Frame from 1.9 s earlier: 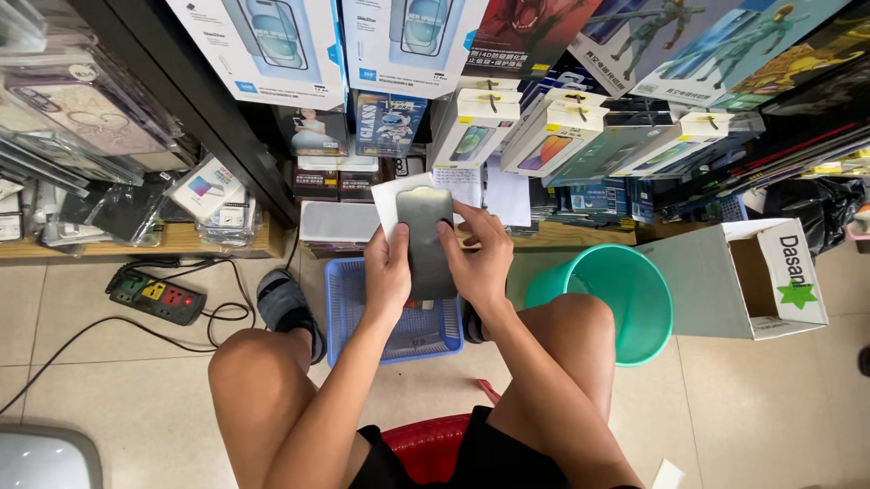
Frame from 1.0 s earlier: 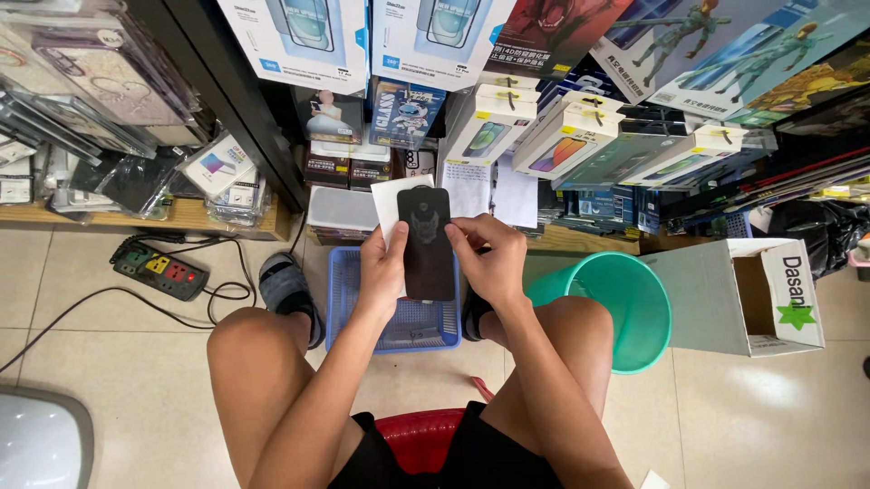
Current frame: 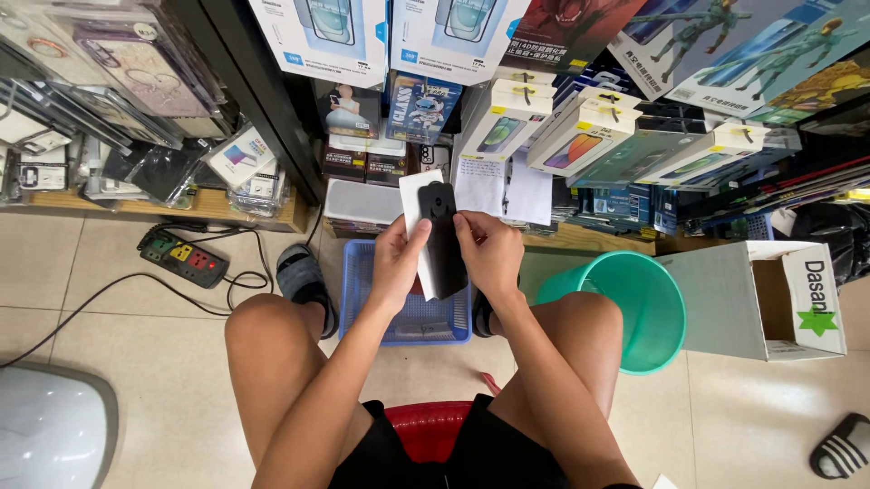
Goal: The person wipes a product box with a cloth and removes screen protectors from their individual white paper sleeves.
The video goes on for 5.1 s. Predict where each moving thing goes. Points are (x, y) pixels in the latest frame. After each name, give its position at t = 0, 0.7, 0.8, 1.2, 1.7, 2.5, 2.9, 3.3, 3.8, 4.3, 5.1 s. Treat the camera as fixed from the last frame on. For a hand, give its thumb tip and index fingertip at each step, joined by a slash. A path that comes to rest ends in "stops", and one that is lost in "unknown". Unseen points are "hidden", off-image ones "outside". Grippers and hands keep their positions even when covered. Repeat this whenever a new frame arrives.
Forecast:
black glass screen protector: (443, 240) (491, 203) (514, 200) (549, 175) (523, 178) (450, 238) (440, 210) hidden hidden hidden hidden
white paper sleeve: (420, 234) (425, 235) (432, 238) (452, 257) (451, 255) (440, 253) (428, 253) (407, 244) (353, 206) (364, 203) (364, 202)
left hand: (432, 216)/(435, 225) (414, 199)/(422, 212) (424, 209)/(427, 225) (462, 237)/(455, 245) (458, 236)/(456, 238) (448, 227)/(452, 229) (429, 219)/(435, 207) (379, 230)/(376, 232) (326, 219)/(320, 229) (348, 207)/(354, 226) (447, 248)/(442, 255)
right hand: (460, 219)/(458, 217) (491, 205)/(492, 183) (507, 197)/(514, 169) (560, 185)/(584, 161) (530, 190)/(540, 177) (495, 205)/(463, 202) (444, 221)/(437, 214) (466, 211)/(466, 191) (460, 231)/(449, 216) (446, 256)/(440, 239) (516, 196)/(523, 195)

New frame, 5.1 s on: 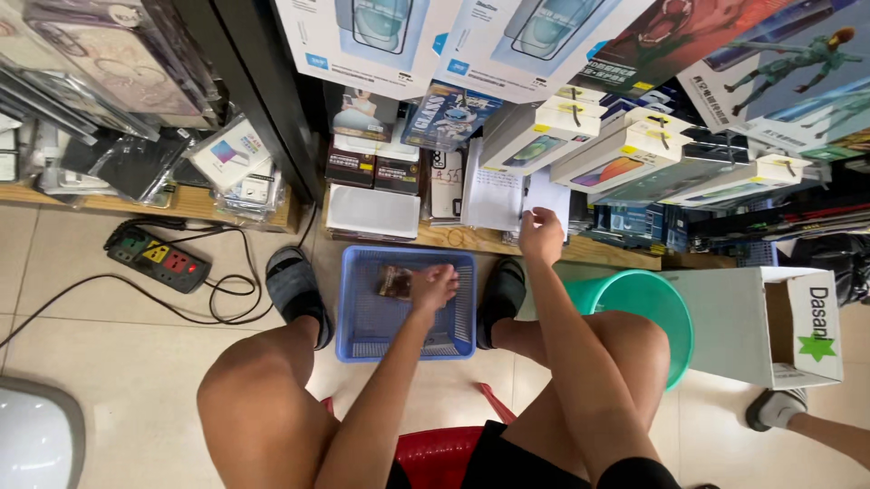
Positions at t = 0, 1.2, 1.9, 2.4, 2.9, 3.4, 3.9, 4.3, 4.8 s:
red gorilla product box: (402, 283) (402, 283) (402, 283) (402, 283) (408, 314) (429, 313) (452, 236) (437, 235) (454, 233)
white pen: (523, 198) (595, 221) (662, 282) (650, 281) (621, 265) (628, 266) (634, 235) (620, 235) (601, 239)
left hand: (453, 265)/(445, 269) (441, 260)/(440, 261) (486, 216)/(455, 201) (422, 282)/(415, 279) (402, 297)/(406, 288) (417, 306)/(418, 305) (455, 252)/(442, 244) (434, 260)/(427, 240) (440, 263)/(438, 239)
right hand: (528, 212)/(534, 211) (625, 227)/(625, 224) (727, 259)/(695, 282) (711, 253)/(693, 261) (668, 236)/(657, 245) (672, 233)/(655, 235) (678, 242)/(643, 231) (670, 237)/(627, 226) (650, 240)/(606, 232)

